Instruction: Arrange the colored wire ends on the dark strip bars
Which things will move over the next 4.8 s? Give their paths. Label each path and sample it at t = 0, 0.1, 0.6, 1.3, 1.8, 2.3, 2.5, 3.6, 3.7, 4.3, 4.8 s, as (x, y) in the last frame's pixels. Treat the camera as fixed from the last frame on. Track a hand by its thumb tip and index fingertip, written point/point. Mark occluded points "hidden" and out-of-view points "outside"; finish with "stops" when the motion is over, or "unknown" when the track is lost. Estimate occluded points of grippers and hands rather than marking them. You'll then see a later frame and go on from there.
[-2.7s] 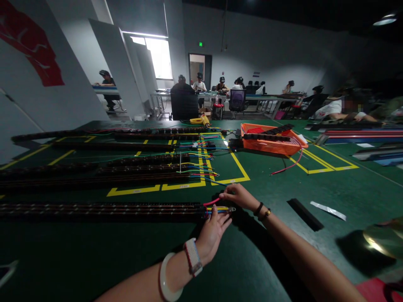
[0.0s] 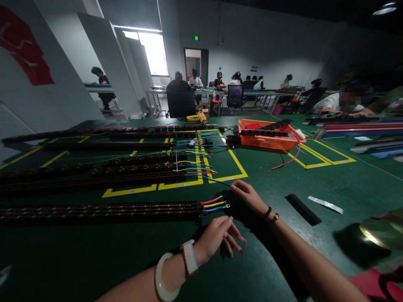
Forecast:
red wire with ring terminal: (212, 200) (212, 200) (210, 204) (205, 208) (209, 207) (211, 202) stops
yellow wire with ring terminal: (213, 205) (213, 205) (211, 206) (205, 211) (205, 210) (213, 207) (214, 208) (212, 205) stops
blue wire with ring terminal: (214, 209) (214, 209) (211, 210) (205, 214) (205, 213) (213, 211) stops
left hand: (235, 216)/(236, 231) (235, 216)/(236, 231) (226, 208)/(236, 225) (217, 205)/(221, 206) (213, 203)/(223, 204) (214, 205)/(221, 202) (212, 204)/(223, 206) (212, 203)/(225, 209) stops
right hand: (231, 188)/(230, 190) (227, 193)/(224, 187) (215, 210)/(217, 205) (219, 214)/(217, 212) (224, 213)/(225, 207) (221, 198)/(224, 203) (215, 189)/(220, 194) (222, 201)/(230, 206) (220, 199)/(227, 204) (220, 194)/(223, 197) (226, 201)/(234, 208)

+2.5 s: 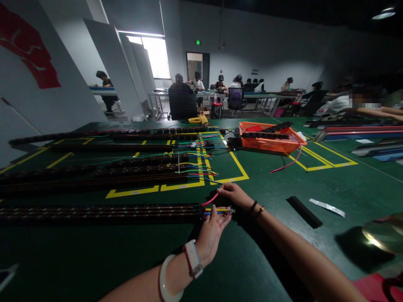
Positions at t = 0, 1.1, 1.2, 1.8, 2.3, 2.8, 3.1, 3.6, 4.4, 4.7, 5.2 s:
red wire with ring terminal: (212, 200) (213, 201) (213, 201) (213, 201) (213, 201) (213, 201) (213, 201) (213, 201) (212, 205) (210, 206) (208, 207)
yellow wire with ring terminal: (217, 209) (214, 206) (214, 205) (213, 204) (215, 204) (215, 205) (215, 205) (215, 205) (211, 207) (209, 210) (207, 211)
blue wire with ring terminal: (216, 212) (217, 213) (218, 213) (218, 212) (218, 212) (215, 211) (215, 211) (215, 211) (210, 211) stops
left hand: (214, 205)/(225, 207) (214, 204)/(227, 210) (214, 204)/(228, 211) (216, 204)/(228, 212) (215, 204)/(228, 210) (225, 207)/(238, 222) (231, 211)/(242, 227) (241, 224)/(250, 239) (219, 205)/(235, 217) (218, 205)/(232, 208) (218, 204)/(225, 207)
right hand: (217, 190)/(222, 195) (224, 202)/(231, 208) (222, 200)/(228, 205) (222, 196)/(225, 198) (228, 203)/(236, 209) (225, 208)/(232, 211) (231, 194)/(236, 202) (222, 210)/(218, 196) (218, 208)/(221, 207) (219, 210)/(222, 210) (221, 214)/(218, 211)

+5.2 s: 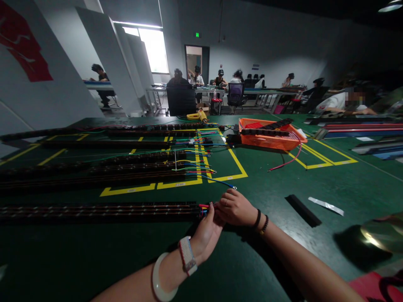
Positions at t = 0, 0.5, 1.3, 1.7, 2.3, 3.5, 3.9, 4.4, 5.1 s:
red wire with ring terminal: (205, 206) (211, 205) (210, 199) (207, 195) (211, 199) stops
yellow wire with ring terminal: (204, 210) (206, 210) (214, 206) (213, 207) (214, 206) (213, 204) stops
blue wire with ring terminal: (204, 212) (205, 212) (213, 211) (212, 211) (211, 211) (215, 212) (214, 210) (214, 210) (210, 211)
left hand: (215, 203)/(222, 206) (213, 203)/(225, 203) (213, 204)/(227, 207) (213, 203)/(230, 208) (213, 203)/(228, 204) (214, 204)/(226, 207) (226, 210)/(238, 222) (237, 220)/(247, 240) (227, 215)/(239, 227)
right hand: (217, 213)/(215, 210) (223, 210)/(222, 203) (217, 192)/(221, 197) (209, 183)/(216, 188) (224, 209)/(233, 213) (226, 212)/(234, 217) (224, 210)/(235, 211) (229, 183)/(232, 191) (215, 213)/(215, 199)

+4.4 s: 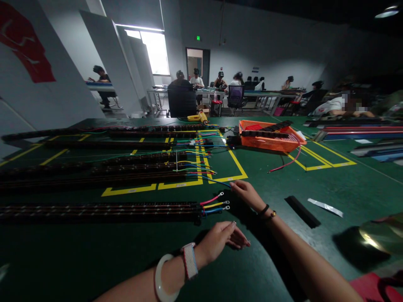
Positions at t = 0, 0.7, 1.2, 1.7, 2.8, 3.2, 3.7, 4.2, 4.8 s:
red wire with ring terminal: (212, 200) (211, 202) (209, 204) (205, 207) (210, 201) (207, 195) (212, 200) stops
yellow wire with ring terminal: (214, 205) (212, 205) (209, 207) (204, 210) (215, 209) (214, 208) (215, 207) (215, 207) (213, 204)
blue wire with ring terminal: (215, 211) (211, 211) (209, 211) (205, 213) (214, 212) stops
left hand: (237, 220)/(248, 240) (228, 215)/(239, 227) (224, 209)/(237, 217) (216, 204)/(221, 205) (214, 204)/(226, 208) (214, 203)/(226, 208) (214, 203)/(227, 207) (212, 204)/(226, 206) (213, 204)/(229, 211)
right hand: (230, 184)/(233, 192) (216, 213)/(215, 200) (215, 209)/(219, 206) (219, 213)/(215, 212) (218, 194)/(222, 198) (207, 184)/(214, 186) (221, 201)/(229, 204) (224, 208)/(230, 209) (222, 201)/(228, 203)

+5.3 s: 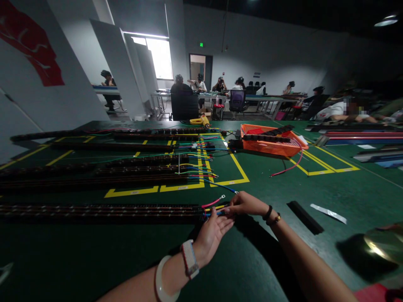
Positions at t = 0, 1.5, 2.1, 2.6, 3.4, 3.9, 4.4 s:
red wire with ring terminal: (213, 203) (212, 206) (206, 209) (207, 209) (213, 207) (212, 209) (212, 204)
yellow wire with ring terminal: (215, 207) (213, 210) (206, 213) (207, 213) (215, 211) (208, 212) (216, 211)
blue wire with ring terminal: (216, 213) (212, 215) (206, 217) (206, 217) (213, 215) (208, 216) (216, 215)
left hand: (214, 207)/(228, 212) (230, 217)/(239, 228) (215, 205)/(225, 212) (215, 205)/(226, 211) (215, 205)/(231, 208) (216, 205)/(230, 210) (218, 207)/(230, 212)
right hand: (226, 211)/(231, 216) (217, 217)/(219, 210) (220, 214)/(223, 214) (220, 217)/(219, 212) (224, 213)/(225, 208) (223, 210)/(229, 205) (220, 197)/(224, 200)

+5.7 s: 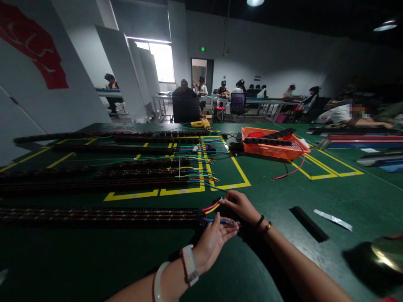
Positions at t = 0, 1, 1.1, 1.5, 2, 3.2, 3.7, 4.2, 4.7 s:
red wire with ring terminal: (212, 206) (212, 206) (212, 206) (212, 206) (212, 209) (206, 213) (206, 214) (212, 213) (212, 209)
yellow wire with ring terminal: (213, 209) (216, 213) (216, 213) (216, 213) (214, 214) (206, 217) (206, 219) (206, 218) (217, 214)
blue wire with ring terminal: (218, 221) (216, 219) (216, 219) (216, 219) (213, 219) hidden (205, 223) (205, 222) (215, 219)
left hand: (219, 212)/(231, 222) (221, 214)/(235, 223) (225, 217)/(239, 229) (231, 223)/(240, 233) (231, 224)/(243, 234) (218, 214)/(221, 216) (216, 210)/(224, 213) (213, 208)/(228, 212) (214, 210)/(230, 216)
right hand: (221, 202)/(225, 204) (228, 219)/(236, 221) (228, 219)/(236, 220) (228, 206)/(233, 210) (219, 222)/(215, 205) (221, 218)/(220, 219) (222, 218)/(219, 212) (225, 213)/(231, 214) (221, 203)/(225, 205)

